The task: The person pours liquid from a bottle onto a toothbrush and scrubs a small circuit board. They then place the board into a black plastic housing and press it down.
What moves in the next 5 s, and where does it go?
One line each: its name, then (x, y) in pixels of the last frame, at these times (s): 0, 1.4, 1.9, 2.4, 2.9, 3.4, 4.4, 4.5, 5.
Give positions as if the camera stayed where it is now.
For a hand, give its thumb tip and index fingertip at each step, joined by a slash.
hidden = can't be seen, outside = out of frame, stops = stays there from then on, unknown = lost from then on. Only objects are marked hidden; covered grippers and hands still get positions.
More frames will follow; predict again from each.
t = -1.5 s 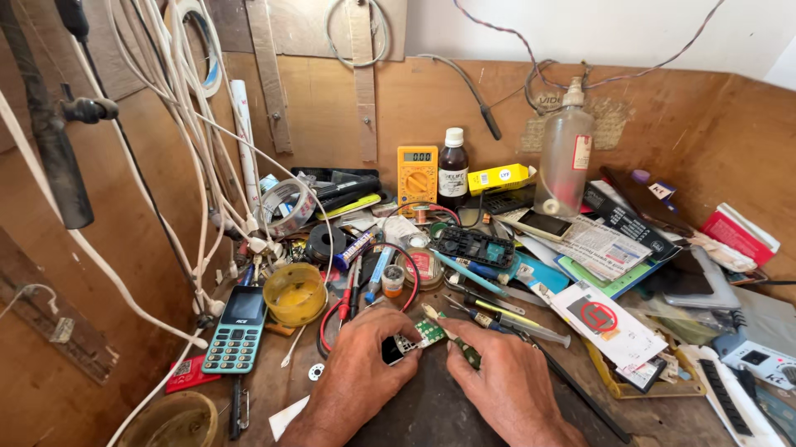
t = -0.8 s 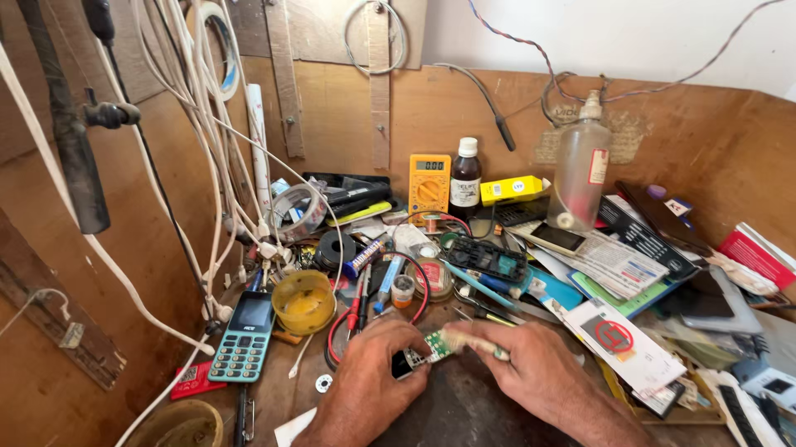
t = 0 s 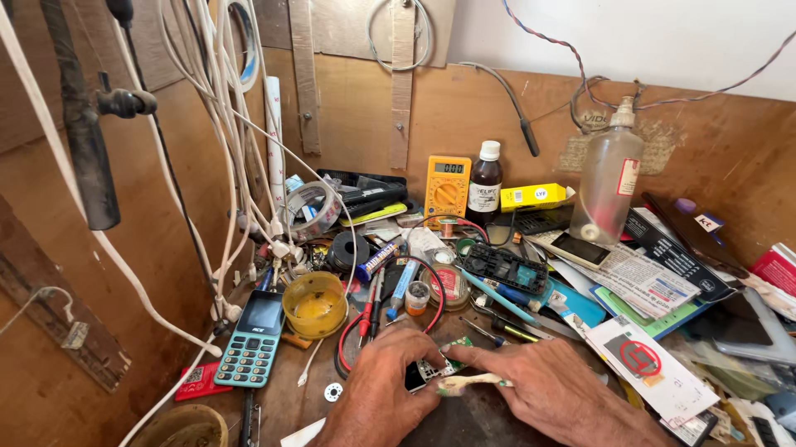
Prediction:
white and green toothbrush: (483, 380) (485, 379) (488, 374) (546, 336) (496, 392) (512, 378) (486, 388) (487, 383) (564, 402)
left hand: (438, 389)/(436, 368) (439, 383)/(434, 366) (437, 385)/(437, 367) (439, 384)/(437, 367) (436, 389)/(435, 372) (438, 389)/(434, 370) (440, 389)/(437, 369) (440, 388)/(437, 370) (443, 386)/(438, 325)
right hand: (497, 381)/(453, 346) (503, 377)/(452, 347) (502, 375)/(454, 343) (513, 337)/(518, 323) (505, 402)/(478, 350) (511, 391)/(486, 342) (482, 394)/(458, 345) (487, 391)/(463, 343) (542, 398)/(546, 357)

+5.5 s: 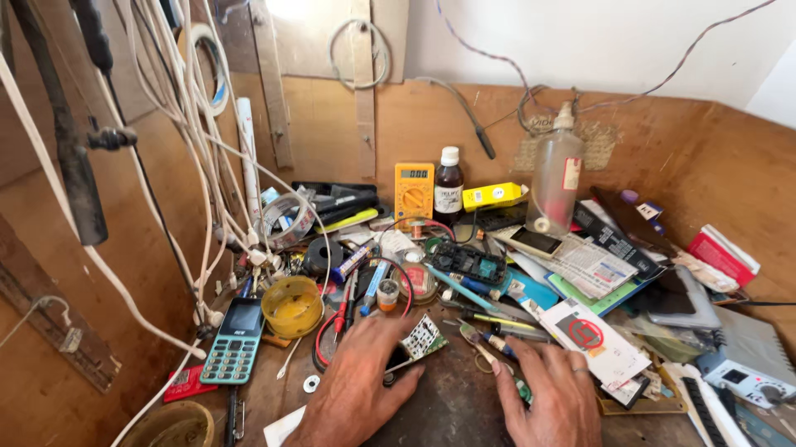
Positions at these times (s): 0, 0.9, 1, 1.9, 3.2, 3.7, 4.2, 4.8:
small phone circuit board with screen: (412, 346) (411, 349) (410, 349) (414, 360) (423, 342) (351, 302) (379, 311) (434, 339)
flat white phone battery: (284, 427) (284, 427) (284, 427) (284, 427) (284, 427) (284, 427) (448, 367) (478, 366)
left hand: (417, 374)/(411, 320) (397, 344)/(395, 313) (379, 327)/(384, 303) (340, 307)/(352, 296) (426, 347)/(427, 363) (348, 313)/(355, 312) (378, 327)/(383, 320) (412, 334)/(406, 321)
right hand: (500, 369)/(512, 341) (492, 385)/(501, 356) (485, 384)/(491, 357) (433, 383)/(420, 339) (426, 373)/(457, 300) outside/(344, 440) (440, 380)/(453, 356) (499, 358)/(510, 347)

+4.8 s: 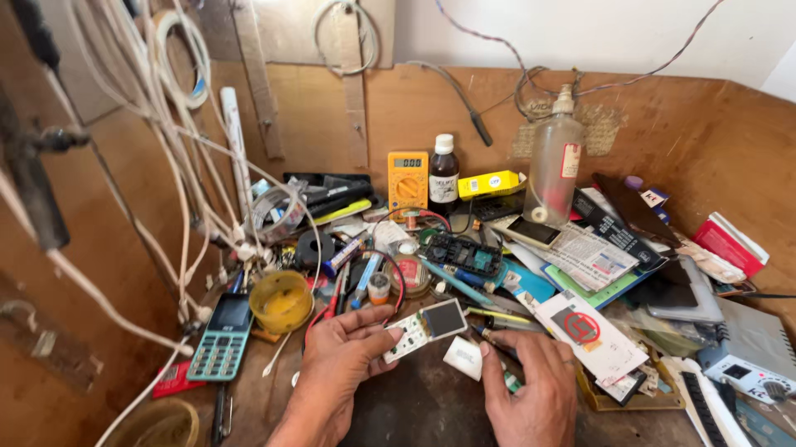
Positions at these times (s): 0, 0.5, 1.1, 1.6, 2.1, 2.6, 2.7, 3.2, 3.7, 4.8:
small phone circuit board with screen: (422, 332) (415, 335) (391, 315) (389, 310) (390, 313) (395, 314) (396, 314) (419, 314) (440, 326) (445, 337)
left hand: (399, 327)/(395, 313) (390, 353)/(390, 328) (396, 341)/(391, 324) (401, 342)/(397, 312) (395, 321)/(400, 315) (407, 338)/(403, 310) (406, 339)/(404, 309) (415, 338)/(405, 308) (418, 334)/(404, 307) (418, 330)/(401, 302)
right hand: (487, 350)/(498, 339) (482, 357)/(491, 345) (480, 356)/(488, 348) (476, 354)/(488, 349) (477, 354)/(490, 349) (478, 355)/(489, 350) (480, 356)/(489, 351) (482, 356)/(490, 346) (465, 358)/(476, 332) (435, 358)/(434, 313)

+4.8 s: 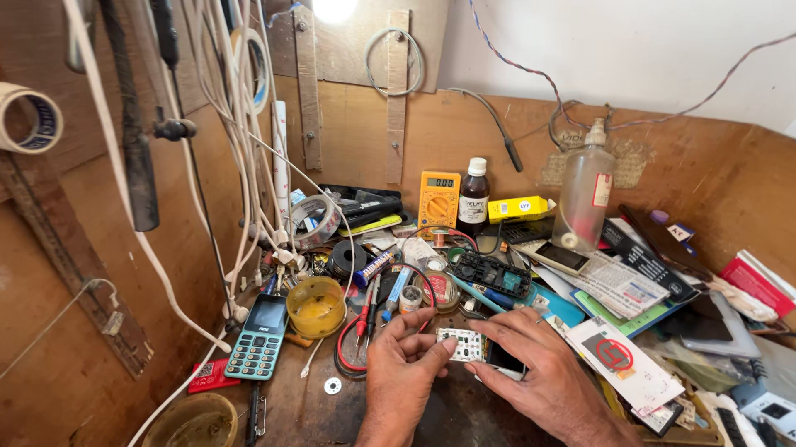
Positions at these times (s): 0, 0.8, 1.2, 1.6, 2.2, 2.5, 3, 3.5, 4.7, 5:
small phone circuit board with screen: (484, 349) (534, 321) (547, 317) (556, 312) (560, 312) (558, 312) (549, 317) (529, 322) (445, 324) (443, 324)
black plastic phone housing: (490, 274) (490, 274) (495, 264) (495, 254) (441, 272) (435, 330) (445, 330) (448, 325) (436, 329) (435, 329)
left hand: (454, 341)/(436, 313) (450, 264)/(445, 262) (487, 280)/(462, 251) (489, 258)/(462, 246) (429, 237)/(433, 240) (444, 339)/(450, 330) (423, 332)/(420, 310) (419, 345)/(414, 302) (406, 342)/(411, 301) (408, 338)/(412, 300)
right hand: (474, 369)/(475, 325) (515, 330)/(537, 298) (529, 323)/(556, 295) (536, 314)/(563, 290) (541, 315)/(569, 291) (540, 316)/(565, 294) (531, 320)/(552, 296) (511, 333)/(529, 301) (439, 346)/(434, 304) (437, 345)/(432, 302)

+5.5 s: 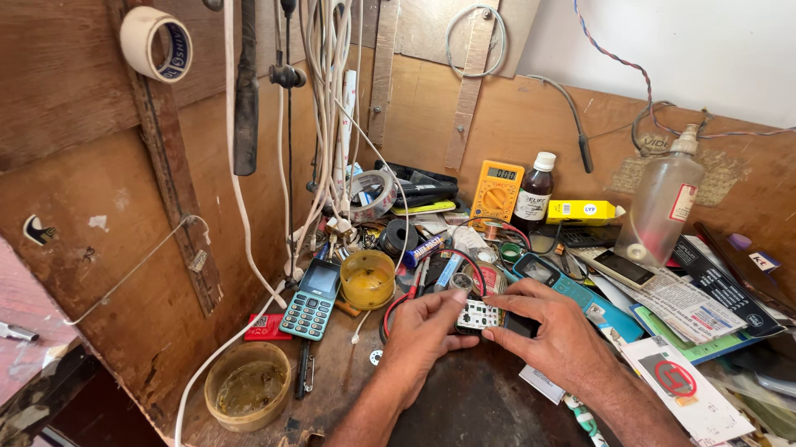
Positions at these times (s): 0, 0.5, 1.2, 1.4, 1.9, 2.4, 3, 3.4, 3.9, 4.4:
left hand: (458, 291)/(474, 299) (471, 315)/(467, 301) (470, 315)/(468, 302) (469, 315)/(467, 302) (462, 307)/(456, 297) (461, 309)/(459, 298) (461, 314)/(458, 296) (462, 313)/(459, 296) (457, 316)/(460, 299) (456, 316)/(459, 299)
right hand: (490, 337)/(487, 298) (488, 342)/(482, 300) (490, 344)/(485, 296) (491, 344)/(487, 292) (545, 304)/(542, 285) (528, 334)/(532, 292) (518, 341)/(532, 296) (518, 333)/(533, 295) (481, 335)/(491, 290) (553, 324)/(557, 310)

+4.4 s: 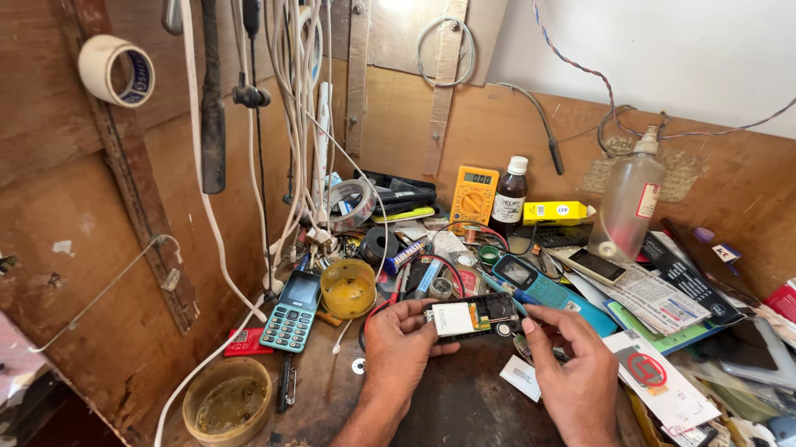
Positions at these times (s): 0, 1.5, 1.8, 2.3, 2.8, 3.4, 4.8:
small phone circuit board with screen: (469, 318) (458, 345) (481, 343) (466, 350) (452, 358) (452, 358) (460, 347)
black plastic phone housing: (475, 318) (464, 345) (488, 344) (462, 359) (462, 359) (462, 359) (467, 344)
left hand: (436, 320)/(440, 304) (455, 363)/(441, 318) (477, 343)/(474, 334) (476, 334)/(468, 324) (480, 338)/(476, 313) (475, 331)/(469, 310) (469, 369)/(458, 319)
right hand: (529, 324)/(533, 310) (518, 371)/(523, 351) (511, 350)/(510, 340) (500, 358)/(504, 344) (496, 359)/(504, 344) (499, 353)/(503, 335) (497, 347)/(503, 333)

